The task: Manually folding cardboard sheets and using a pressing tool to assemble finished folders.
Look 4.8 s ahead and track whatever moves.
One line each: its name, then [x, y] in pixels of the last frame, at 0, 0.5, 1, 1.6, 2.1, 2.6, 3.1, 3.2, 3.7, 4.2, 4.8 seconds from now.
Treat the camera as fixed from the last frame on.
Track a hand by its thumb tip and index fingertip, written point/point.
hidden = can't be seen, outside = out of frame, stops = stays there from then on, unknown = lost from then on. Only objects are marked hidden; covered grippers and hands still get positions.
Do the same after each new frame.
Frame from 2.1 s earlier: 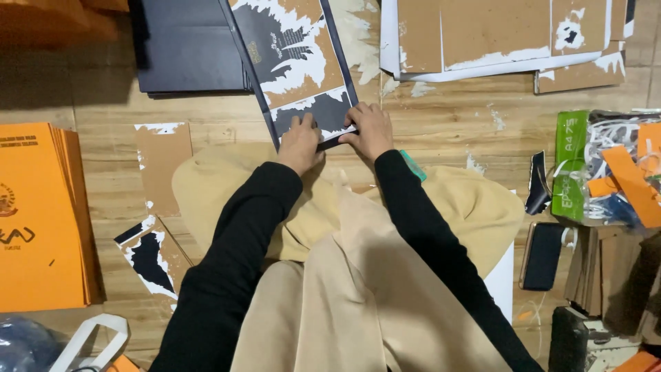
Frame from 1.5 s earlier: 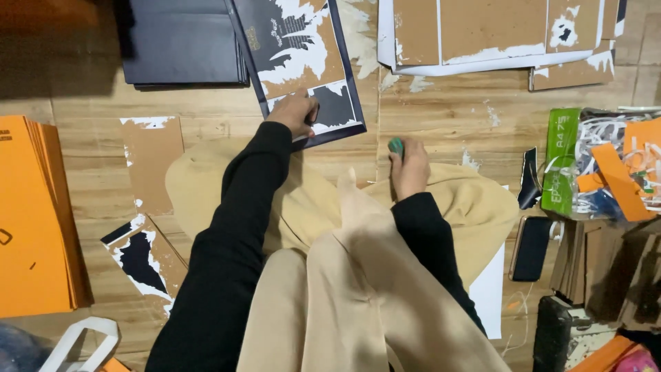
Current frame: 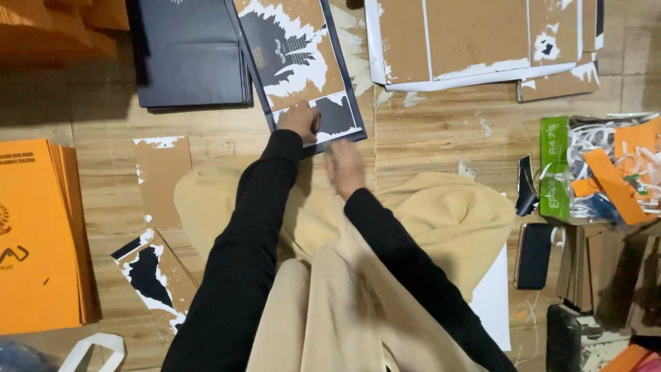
navy folder with cardboard lining: [292, 54] [306, 46] [313, 30] [206, 6] outside outside [235, 52] [255, 68] [319, 63] [217, 26] [226, 34]
small green pressing tool: hidden [387, 146] [387, 188] stops
left hand: [312, 140]/[311, 130] [288, 110]/[271, 101] [293, 94]/[294, 87] [173, 101]/[178, 96] [137, 87]/[123, 73] [176, 90]/[149, 91] [202, 97]/[171, 97] [211, 92]/[185, 97] [262, 120]/[267, 119] [254, 92]/[261, 91] [183, 131]/[163, 148]
right hand: [327, 156]/[326, 144] [386, 152]/[398, 142] [354, 120]/[363, 110] [227, 131]/[204, 108] [237, 94]/[248, 85] [242, 96]/[254, 88] [319, 124]/[320, 113] [357, 121]/[355, 108] outside outside [251, 147]/[254, 149]

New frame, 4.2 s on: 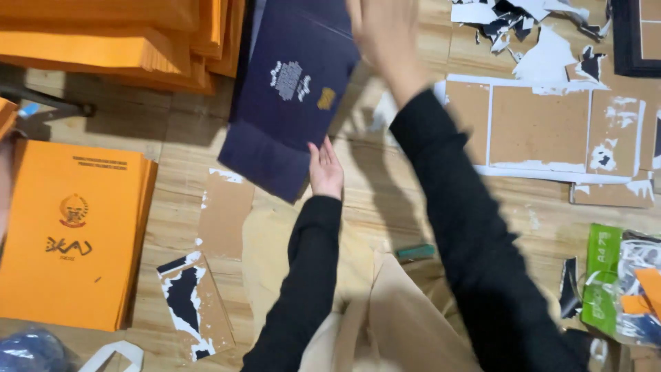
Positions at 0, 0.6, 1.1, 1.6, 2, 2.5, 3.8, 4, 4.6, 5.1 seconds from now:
navy folder with cardboard lining: [294, 83] [298, 86] [286, 51] [290, 63] stops
small green pressing tool: [415, 252] [415, 252] [415, 252] [415, 252] [415, 252] [499, 267] hidden hidden hidden hidden
three-panel cardboard sheet with white edges: [539, 127] [539, 127] [542, 130] [513, 142] [433, 153] [418, 152] [415, 149] [421, 150] stops
left hand: [312, 142]/[317, 141] [239, 160]/[217, 170] [226, 127]/[220, 125] [355, 136]/[335, 111] [409, 223]/[400, 188] [400, 333]/[397, 322] [410, 211]/[419, 178] [400, 204]/[414, 177] [397, 189]/[403, 184] [395, 195]/[396, 183]
right hand: outside/[355, 2] [297, 191]/[299, 192] [470, 151]/[479, 144] [446, 158]/[459, 154] [394, 201]/[394, 181] [463, 252]/[462, 254] [499, 198]/[510, 202] [507, 205]/[517, 209] [418, 220]/[438, 200] [420, 207]/[437, 197]

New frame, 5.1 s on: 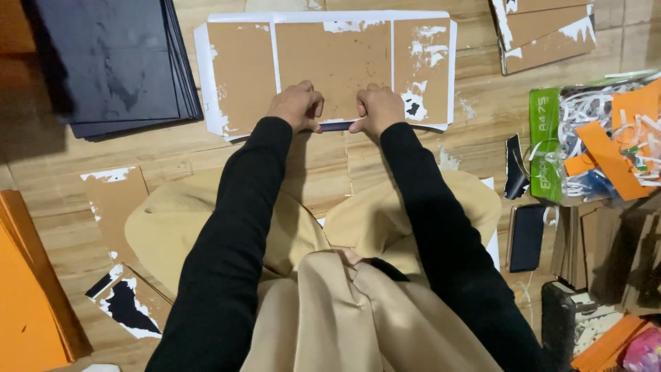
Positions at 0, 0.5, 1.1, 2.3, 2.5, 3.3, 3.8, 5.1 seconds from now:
small green pressing tool: hidden hidden hidden hidden hidden [434, 167] [443, 143] [470, 107]
three-panel cardboard sheet with white edges: [333, 72] [335, 75] [325, 83] [331, 81] [331, 72] [324, 53] [329, 50] [329, 55]
left hand: [319, 131]/[314, 117] [322, 130]/[317, 118] [378, 132]/[369, 124] [366, 159]/[350, 119] [360, 126]/[347, 112] [362, 98]/[353, 92] [357, 98]/[353, 92] [358, 102]/[355, 96]
right hand: [352, 134]/[365, 117] [401, 125]/[414, 108] [413, 139]/[424, 117] [456, 176]/[461, 172] [466, 174]/[462, 170] [428, 175]/[431, 164] [433, 151]/[445, 133] [464, 111]/[474, 110]

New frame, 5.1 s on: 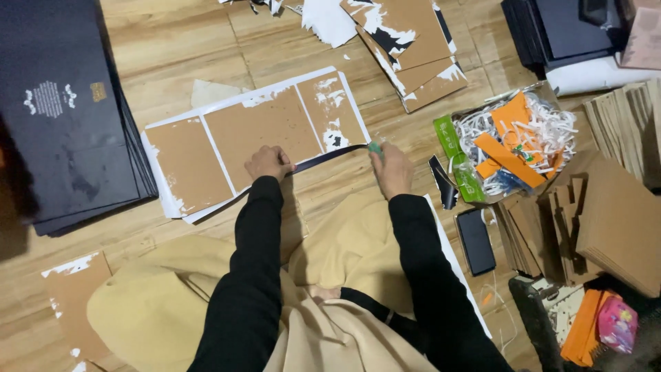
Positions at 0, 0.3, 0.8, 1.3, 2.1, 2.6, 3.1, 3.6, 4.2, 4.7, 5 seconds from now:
small green pressing tool: [375, 150] [373, 159] [372, 161] [371, 162] [311, 171] [356, 146] [348, 153] [320, 169] [308, 179] [244, 207] [310, 172]
three-panel cardboard sheet with white edges: [259, 139] [260, 137] [261, 137] [259, 142] [256, 153] stops
left hand: [291, 169]/[287, 165] [289, 168]/[286, 164] [288, 168]/[287, 164] [286, 171]/[285, 167] [287, 183]/[283, 180] [287, 183]/[283, 180] [286, 184]/[282, 181] [239, 205]/[232, 205] [239, 205]/[232, 204] [238, 204]/[231, 203] [229, 211]/[219, 210]
right hand: [372, 153]/[381, 152] [369, 164]/[379, 160] [376, 169]/[380, 160] [370, 171]/[375, 159] [309, 180]/[312, 168] [352, 153]/[358, 143] [344, 159]/[350, 150] [315, 174]/[321, 166] [304, 183]/[309, 174] [245, 215]/[248, 208] [308, 177]/[312, 170]

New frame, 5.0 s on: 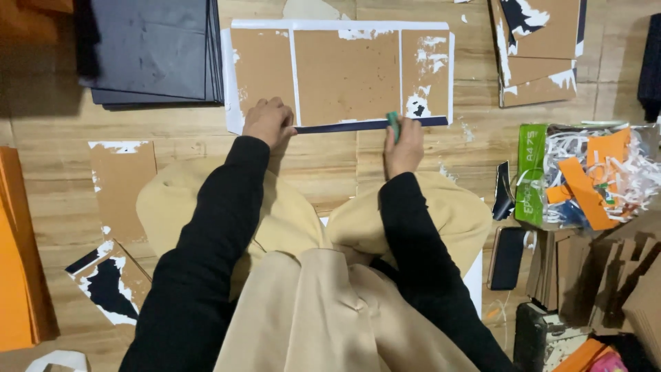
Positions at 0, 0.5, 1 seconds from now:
small green pressing tool: [393, 125] [382, 128] [356, 128]
three-panel cardboard sheet with white edges: [346, 77] [364, 73] [361, 80]
left hand: [295, 132]/[285, 126] [320, 134]/[312, 130] [314, 131]/[313, 123]
right hand: [388, 129]/[397, 123] [375, 127]/[386, 121] [353, 135]/[360, 127]

